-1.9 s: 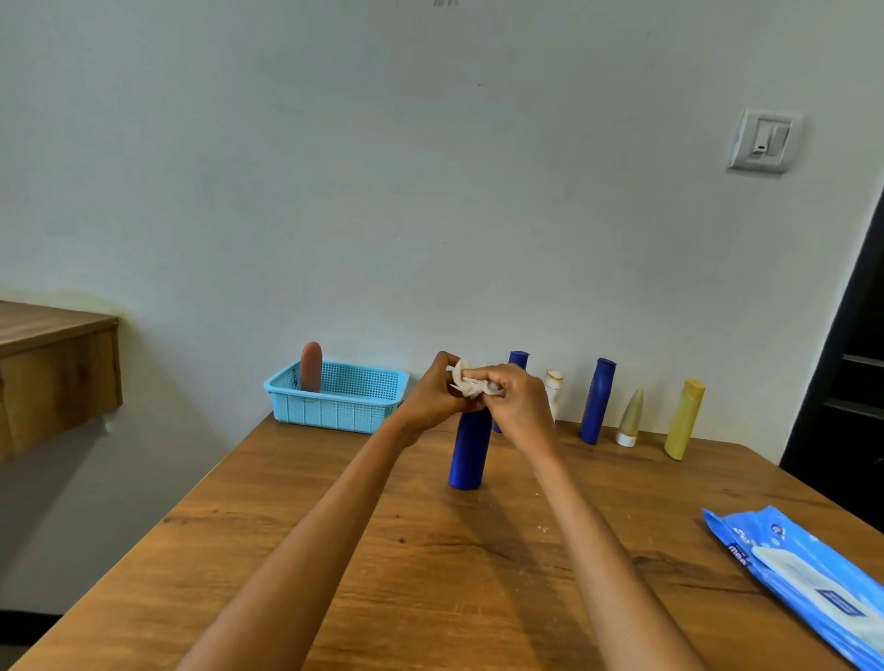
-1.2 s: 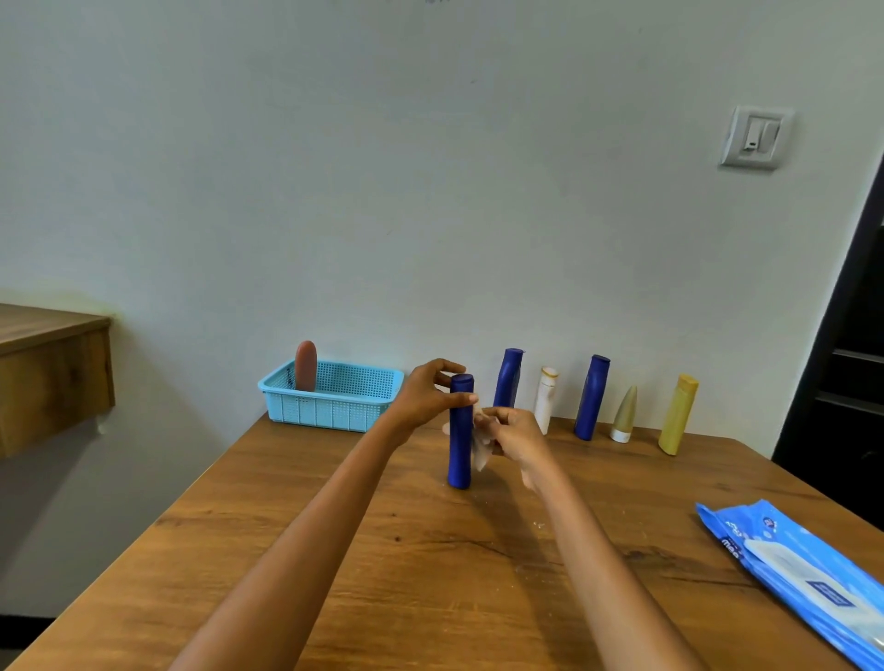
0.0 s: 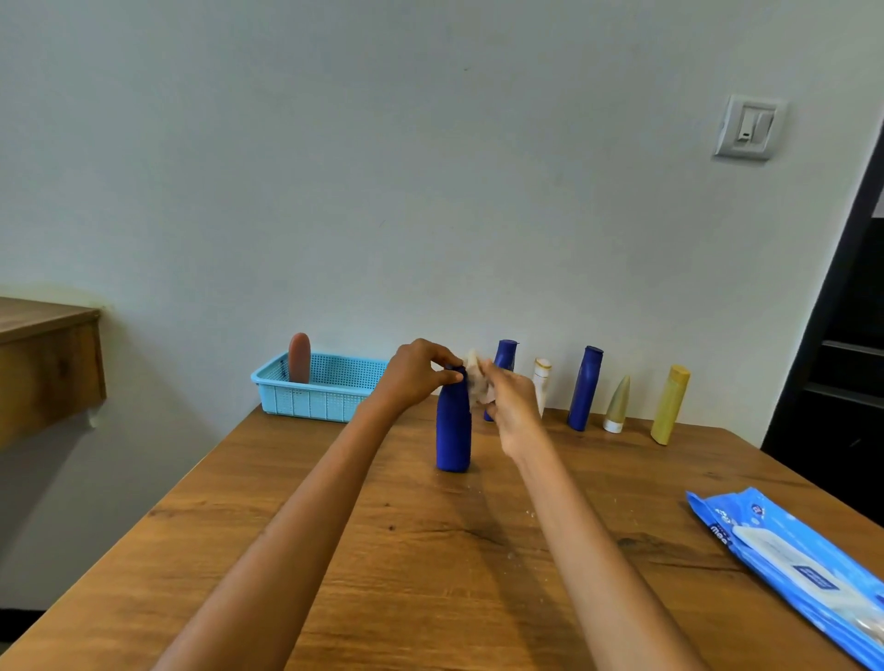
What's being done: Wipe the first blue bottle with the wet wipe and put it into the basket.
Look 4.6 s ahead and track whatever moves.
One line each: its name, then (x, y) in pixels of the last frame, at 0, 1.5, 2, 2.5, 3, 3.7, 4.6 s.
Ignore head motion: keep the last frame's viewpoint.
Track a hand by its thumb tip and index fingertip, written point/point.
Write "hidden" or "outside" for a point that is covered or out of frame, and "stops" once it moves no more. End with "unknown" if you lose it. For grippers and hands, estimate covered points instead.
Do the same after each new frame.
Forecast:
dark blue bottle: (453, 421) (444, 422) (454, 385) (459, 396) (454, 405) (457, 384) (453, 420)
crumpled white wet wipe: (478, 379) (452, 405) (484, 406) (467, 350) (482, 402) (454, 438) (474, 414)
left hand: (457, 373)/(458, 362) (442, 380)/(425, 376) (447, 342)/(427, 336) (464, 351)/(446, 346) (437, 362)/(448, 347) (430, 343)/(439, 321) (465, 369)/(457, 353)
right hand: (481, 360)/(474, 371) (454, 399)/(444, 385) (483, 408)/(482, 397) (468, 358)/(466, 344) (488, 399)/(483, 387) (477, 398)/(471, 411) (475, 386)/(472, 378)

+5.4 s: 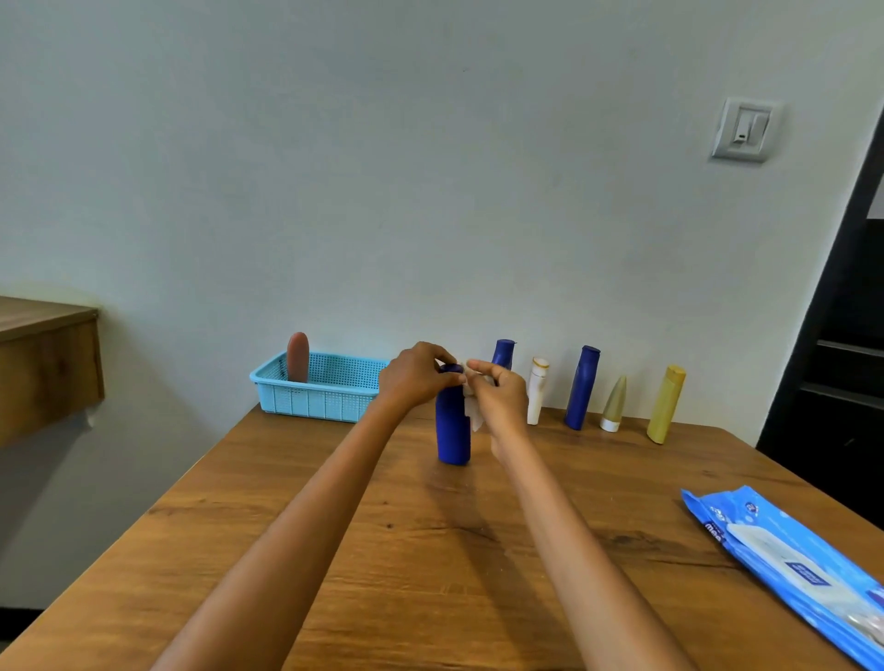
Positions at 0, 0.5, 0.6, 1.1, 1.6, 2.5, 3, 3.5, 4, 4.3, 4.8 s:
dark blue bottle: (452, 416) (448, 407) (448, 399) (454, 380) (458, 389) (463, 387) (442, 365) (465, 403) (473, 383) (464, 380) (451, 394)
crumpled white wet wipe: (472, 398) (461, 403) (458, 386) (471, 439) (489, 435) (480, 370) (478, 388) (475, 380) (503, 441) (481, 438) (492, 407)
left hand: (462, 373)/(453, 363) (452, 361)/(438, 359) (450, 352)/(438, 353) (440, 338)/(430, 331) (456, 346)/(446, 337) (457, 336)/(442, 343) (424, 321)/(410, 329) (461, 363)/(459, 352) (455, 344)/(461, 321) (453, 344)/(459, 320) (452, 361)/(459, 341)
right hand: (472, 366)/(470, 360) (465, 373)/(458, 367) (461, 366)/(456, 357) (487, 396)/(475, 408) (479, 400)/(482, 411) (484, 370)/(485, 352) (482, 398)/(483, 371) (478, 368)/(473, 360) (494, 402)/(483, 399) (480, 418)/(477, 413) (492, 397)/(492, 383)

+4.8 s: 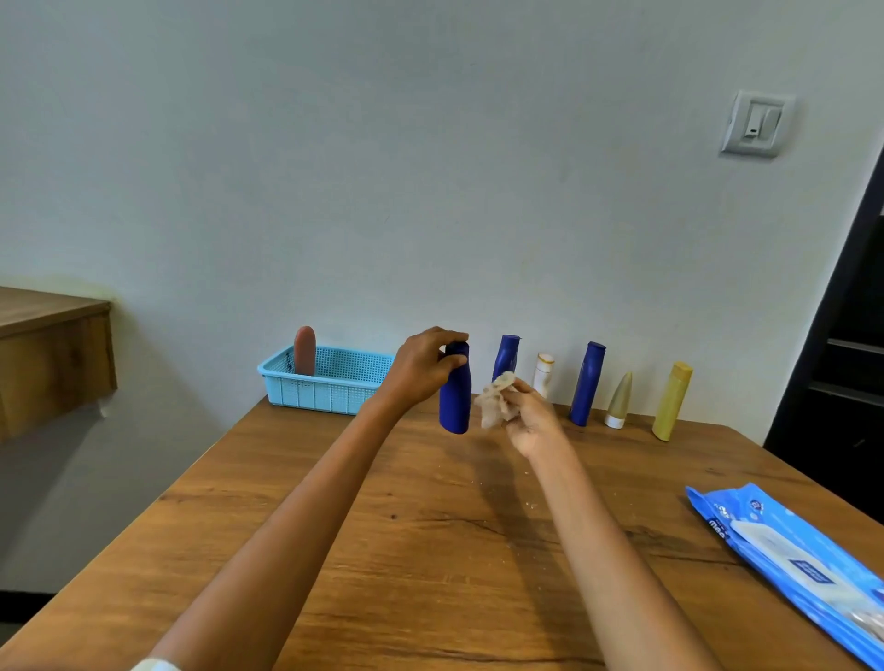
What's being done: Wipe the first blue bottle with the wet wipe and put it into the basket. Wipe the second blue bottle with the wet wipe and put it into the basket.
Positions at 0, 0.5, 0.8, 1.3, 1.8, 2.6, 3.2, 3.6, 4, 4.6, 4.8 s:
dark blue bottle: (456, 387) (463, 381) (457, 381) (470, 388) (438, 360) (327, 338) (334, 347) stops
crumpled white wet wipe: (496, 401) (481, 396) (473, 388) (482, 357) (472, 407) (358, 340) (362, 347) (369, 345) (421, 315) (542, 333) (541, 328)
left hand: (457, 355)/(464, 335) (459, 344)/(465, 324) (456, 344)/(457, 324) (470, 346)/(473, 329) (428, 319)/(429, 300) (342, 304)/(333, 292) (355, 316)/(335, 307) (354, 311)/(326, 305) (397, 300)/(396, 291) (518, 345)/(518, 334) (514, 347)/(513, 334)
right hand: (496, 391)/(497, 378) (482, 384)/(482, 376) (464, 391)/(474, 361) (486, 350)/(488, 340) (477, 404)/(480, 393) (361, 335)/(356, 333) (361, 339)/(363, 339) (367, 338)/(368, 336) (425, 308)/(425, 309) (549, 326)/(546, 326) (547, 321)/(543, 322)

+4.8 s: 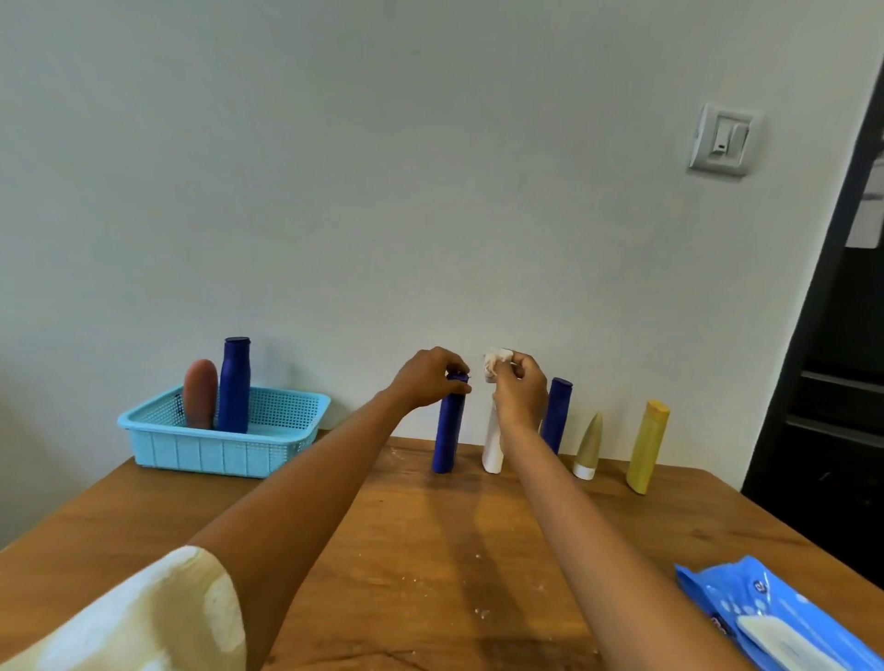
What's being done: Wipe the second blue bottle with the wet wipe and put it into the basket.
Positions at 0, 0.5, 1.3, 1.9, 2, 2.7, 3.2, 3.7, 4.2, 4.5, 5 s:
dark blue bottle: (449, 422) (397, 476) (384, 481) (387, 478) (388, 481) (381, 479) (384, 477) (384, 476) (380, 469) (386, 467) (399, 480)
crumpled white wet wipe: (496, 362) (441, 430) (391, 433) (379, 433) (378, 441) (388, 475) (377, 455) (430, 499) (399, 500) (415, 493) (435, 485)
left hand: (465, 385)/(464, 369) (398, 413)/(402, 391) (385, 415)/(383, 400) (394, 410)/(370, 404) (392, 412)/(370, 406) (369, 422)/(371, 401) (369, 420)/(367, 400) (365, 422)/(365, 400) (369, 418)/(360, 403) (374, 421)/(364, 403) (377, 435)/(383, 406)
right hand: (503, 353)/(499, 354) (453, 414)/(437, 408) (394, 419)/(393, 415) (388, 427)/(403, 403) (384, 440)/(399, 426) (383, 473)/(393, 475) (377, 448)/(385, 443) (431, 489)/(432, 493) (397, 496)/(401, 486) (413, 479)/(416, 470) (440, 462)/(434, 461)

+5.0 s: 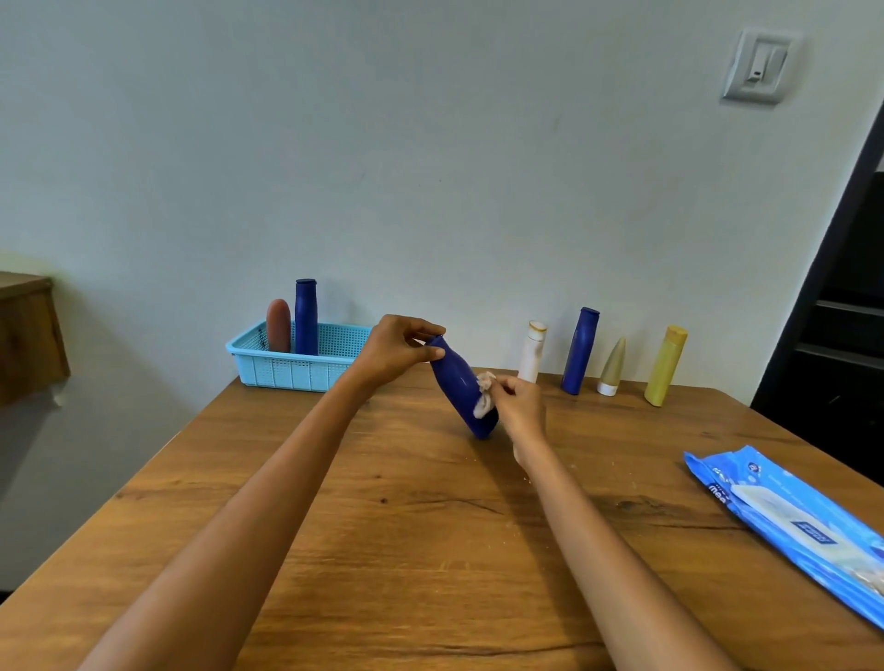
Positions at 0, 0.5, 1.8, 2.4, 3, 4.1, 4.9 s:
dark blue bottle: (460, 386) (464, 389) (448, 386) stops
crumpled white wet wipe: (485, 394) (470, 358) (460, 359) (448, 342) (442, 356) (477, 422) (451, 366)
left hand: (440, 352)/(443, 330) (442, 345)/(459, 322) (442, 344)/(451, 321) (443, 333)/(439, 322) (432, 337)/(427, 326) (439, 334)/(434, 322) (429, 341)/(438, 321)
right hand: (489, 375)/(483, 376) (473, 335)/(465, 334) (467, 340)/(458, 340) (453, 337)/(452, 324) (447, 352)/(447, 340) (473, 405)/(464, 409) (460, 354)/(452, 343)

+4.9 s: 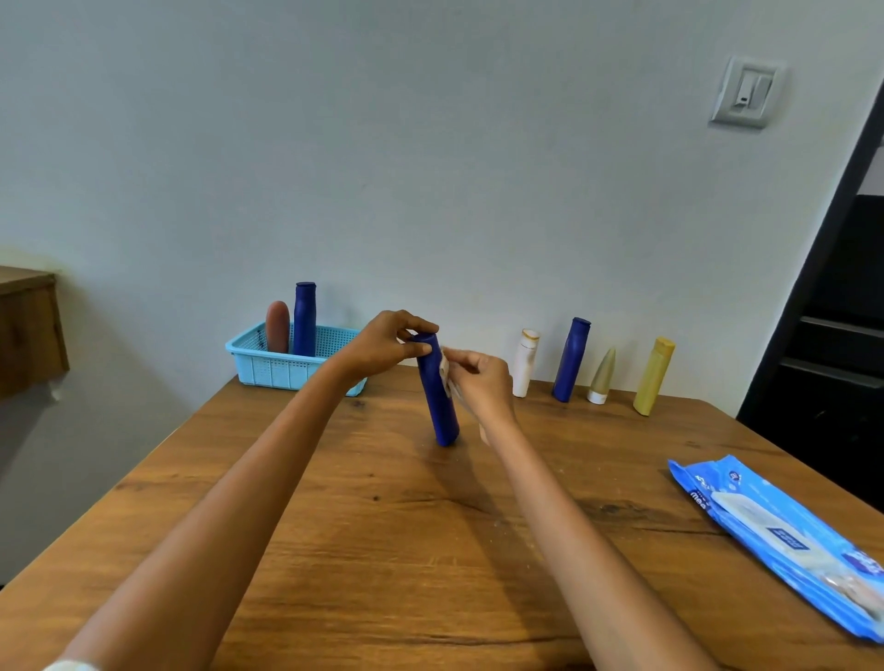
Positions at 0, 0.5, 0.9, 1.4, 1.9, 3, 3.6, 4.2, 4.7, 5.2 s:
crumpled white wet wipe: (445, 371) (435, 362) (449, 388) (438, 364) (469, 416) (448, 360) (464, 401) (450, 368) (450, 350) (456, 358)
left hand: (424, 346)/(433, 327) (432, 342)/(424, 328) (422, 336)/(409, 331) (428, 335)/(413, 342) (413, 345)/(405, 340) (437, 352)/(442, 310) (426, 350)/(442, 326) (432, 344)/(436, 327) (440, 342)/(441, 333) (444, 342)/(442, 333)
right hand: (453, 360)/(446, 349) (439, 348)/(439, 335) (449, 373)/(448, 370) (432, 360)/(433, 336) (463, 396)/(461, 413) (454, 346)/(450, 329) (473, 386)/(459, 386) (450, 363)/(454, 341) (449, 345)/(449, 330) (459, 350)/(456, 341)

